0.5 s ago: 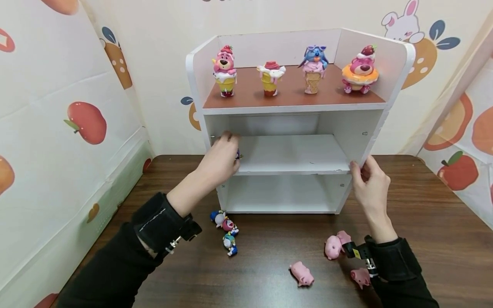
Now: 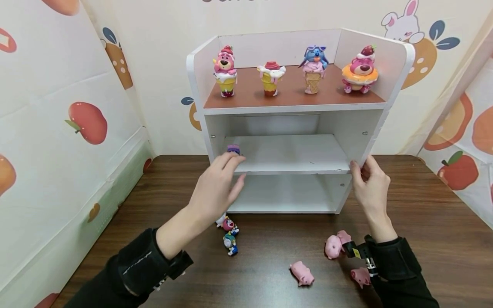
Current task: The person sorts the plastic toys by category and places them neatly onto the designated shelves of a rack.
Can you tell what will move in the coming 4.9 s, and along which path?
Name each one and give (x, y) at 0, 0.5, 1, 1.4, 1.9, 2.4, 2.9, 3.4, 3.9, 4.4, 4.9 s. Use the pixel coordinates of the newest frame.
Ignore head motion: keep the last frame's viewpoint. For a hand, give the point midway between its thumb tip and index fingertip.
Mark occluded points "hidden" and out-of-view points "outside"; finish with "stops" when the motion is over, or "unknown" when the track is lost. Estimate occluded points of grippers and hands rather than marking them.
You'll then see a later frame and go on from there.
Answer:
teal-hat Doraemon figurine: (230, 244) (230, 244) (230, 244) (230, 244) (231, 245) (236, 244) (242, 248) (239, 247) (242, 247) (258, 229) (266, 196)
left hand: (244, 168) (237, 211) (233, 236) (230, 242) (230, 243) (236, 244) (241, 250) (243, 250) (245, 249) (262, 229) (271, 196)

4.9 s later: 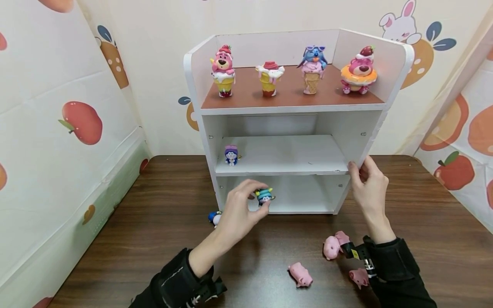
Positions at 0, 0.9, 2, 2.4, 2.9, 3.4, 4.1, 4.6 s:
teal-hat Doraemon figurine: (264, 197) (265, 158) stops
left hand: (269, 197) (269, 155) (267, 145) (267, 150) (259, 178) (237, 201) (222, 221) (220, 225)

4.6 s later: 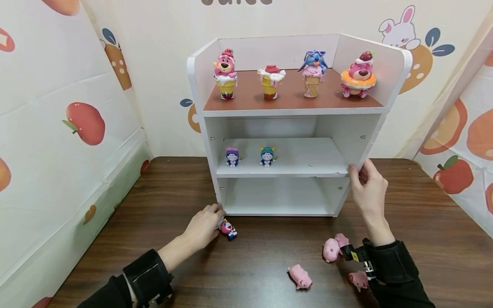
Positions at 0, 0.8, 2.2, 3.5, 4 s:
white-hat Doraemon figurine: (220, 222) hidden (212, 223) (214, 224) (229, 216)
left hand: (220, 226) (218, 222) (213, 222) (215, 223) (233, 217)

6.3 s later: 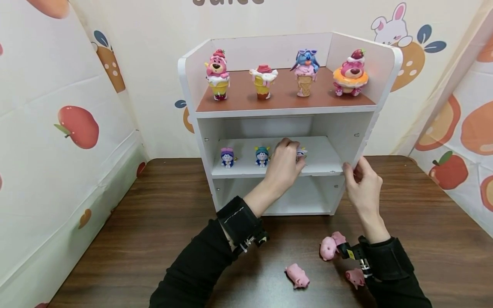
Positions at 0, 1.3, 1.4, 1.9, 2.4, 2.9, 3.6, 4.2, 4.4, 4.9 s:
pink-hat Doraemon figurine: (229, 234) (229, 234) (229, 234) (229, 234) (229, 234) (229, 233) (228, 232) (233, 228) (236, 225) (258, 209)
left hand: (302, 153) (305, 160) (303, 164) (285, 191) (250, 211) (226, 225) (223, 233) (233, 228) (237, 224) (260, 210)

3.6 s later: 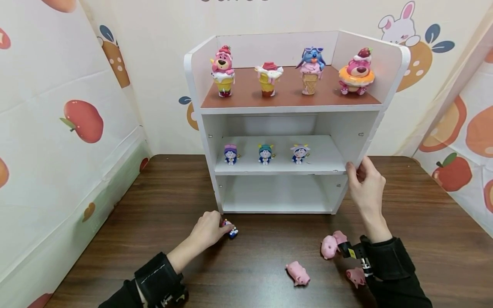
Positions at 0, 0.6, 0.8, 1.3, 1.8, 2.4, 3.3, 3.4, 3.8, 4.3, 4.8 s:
pink-hat Doraemon figurine: (230, 228) (235, 225) (239, 222) (261, 206) (295, 192) (324, 170) (337, 154) stops
left hand: (225, 230) (235, 225) (239, 221) (263, 207) (297, 193) (327, 169) (339, 152) stops

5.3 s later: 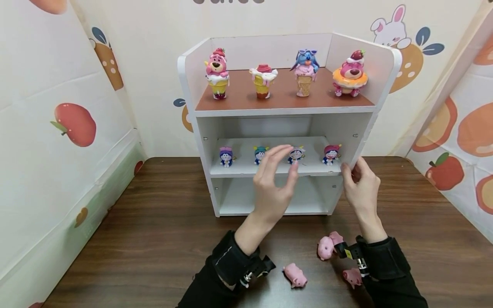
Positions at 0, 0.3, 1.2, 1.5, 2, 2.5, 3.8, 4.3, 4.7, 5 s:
left hand: (295, 155) (255, 153) (204, 154) (208, 157) stops
right hand: (349, 159) (349, 160) (349, 160) (349, 160) (349, 160) (349, 160) (348, 247) (351, 280) (351, 285) (354, 283)

